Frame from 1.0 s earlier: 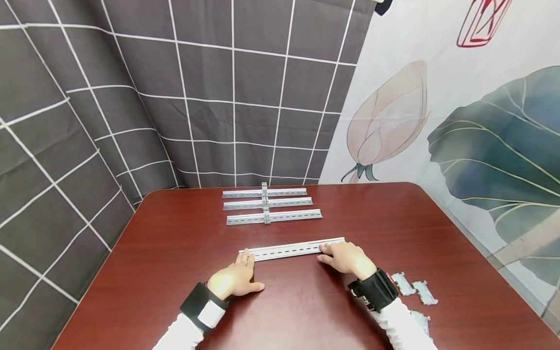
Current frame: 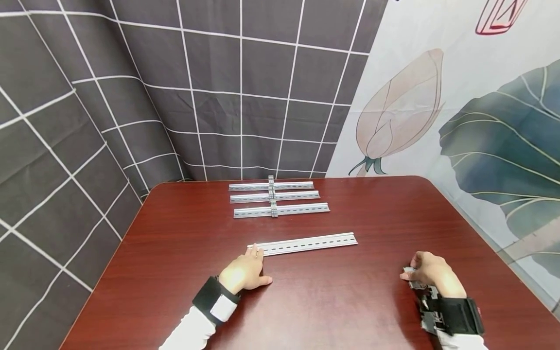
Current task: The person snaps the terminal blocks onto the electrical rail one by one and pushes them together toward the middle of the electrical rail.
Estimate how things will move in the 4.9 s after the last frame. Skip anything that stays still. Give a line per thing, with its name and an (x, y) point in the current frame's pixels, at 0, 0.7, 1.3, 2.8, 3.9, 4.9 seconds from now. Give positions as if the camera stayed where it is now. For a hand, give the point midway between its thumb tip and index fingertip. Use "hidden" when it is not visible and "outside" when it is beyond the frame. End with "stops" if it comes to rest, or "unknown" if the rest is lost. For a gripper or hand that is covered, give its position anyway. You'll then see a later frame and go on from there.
gray terminal block: (411, 273) (372, 230) (337, 212) (264, 243) (260, 246) hidden
right hand: (413, 275) (379, 228) (335, 222) (272, 245) (265, 251) (261, 252)

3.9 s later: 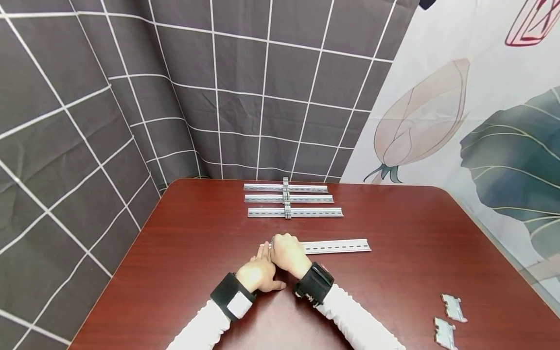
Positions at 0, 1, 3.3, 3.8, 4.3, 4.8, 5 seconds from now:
gray terminal block: (453, 308) (453, 308) (405, 266) (343, 211) (319, 230) (307, 232) (304, 233)
right hand: (278, 251) (274, 251) (411, 277) (348, 221) (322, 234) (312, 239) (312, 239)

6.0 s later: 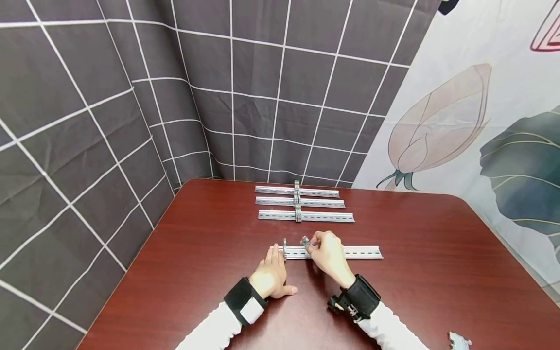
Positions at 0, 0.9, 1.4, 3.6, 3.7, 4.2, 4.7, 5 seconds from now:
gray terminal block: (459, 343) (459, 343) (459, 343) (409, 298) (404, 291) (381, 229) (374, 230) (370, 238)
right hand: (313, 249) (308, 255) (306, 256) (412, 295) (407, 288) (383, 229) (373, 232) (366, 247)

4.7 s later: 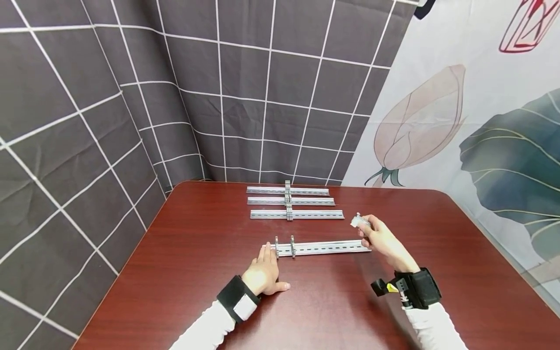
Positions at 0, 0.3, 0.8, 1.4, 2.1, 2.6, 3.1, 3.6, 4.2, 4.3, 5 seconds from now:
gray terminal block: (361, 223) (357, 231) (345, 239) (339, 241) (342, 229) (337, 240) (335, 241) (334, 242) (329, 241) (328, 242) (318, 241)
right hand: (361, 227) (355, 241) (348, 244) (349, 246) (350, 235) (347, 243) (343, 246) (341, 247) (338, 245) (338, 245) (327, 246)

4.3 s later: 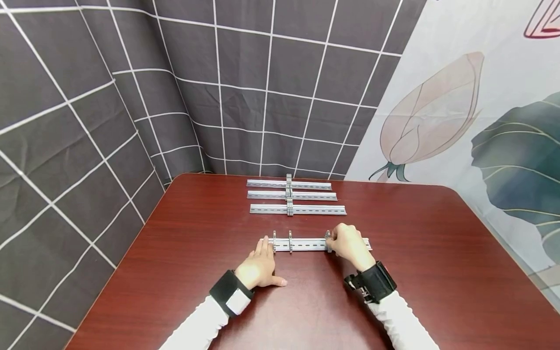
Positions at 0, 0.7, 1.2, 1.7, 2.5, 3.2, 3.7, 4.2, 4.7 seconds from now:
gray terminal block: (328, 241) (318, 240) (314, 241) (312, 240) hidden hidden hidden (314, 241) (314, 241)
right hand: (338, 244) (327, 245) (323, 245) (312, 239) (298, 244) (310, 245) (316, 244) (287, 243) (277, 247)

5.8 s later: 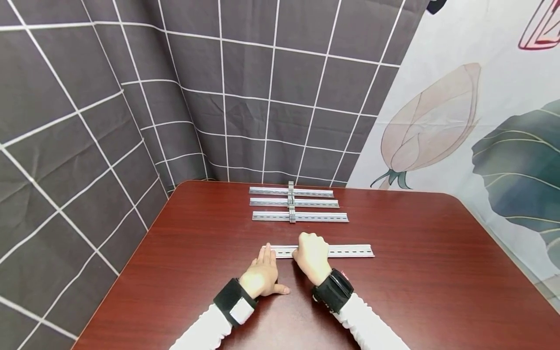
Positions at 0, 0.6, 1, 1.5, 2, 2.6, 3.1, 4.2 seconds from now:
slotted metal rail: (318, 251) (318, 251) (318, 251) (318, 251) (318, 251) (306, 249) (298, 239) hidden
gray terminal block: hidden hidden hidden hidden hidden (299, 247) (291, 236) hidden
gray terminal block: hidden hidden hidden hidden hidden (302, 247) (294, 236) hidden
gray terminal block: hidden hidden hidden hidden hidden (305, 247) (297, 236) hidden
right hand: (304, 253) (312, 254) (313, 253) (314, 251) (316, 253) (341, 260) (330, 251) unknown

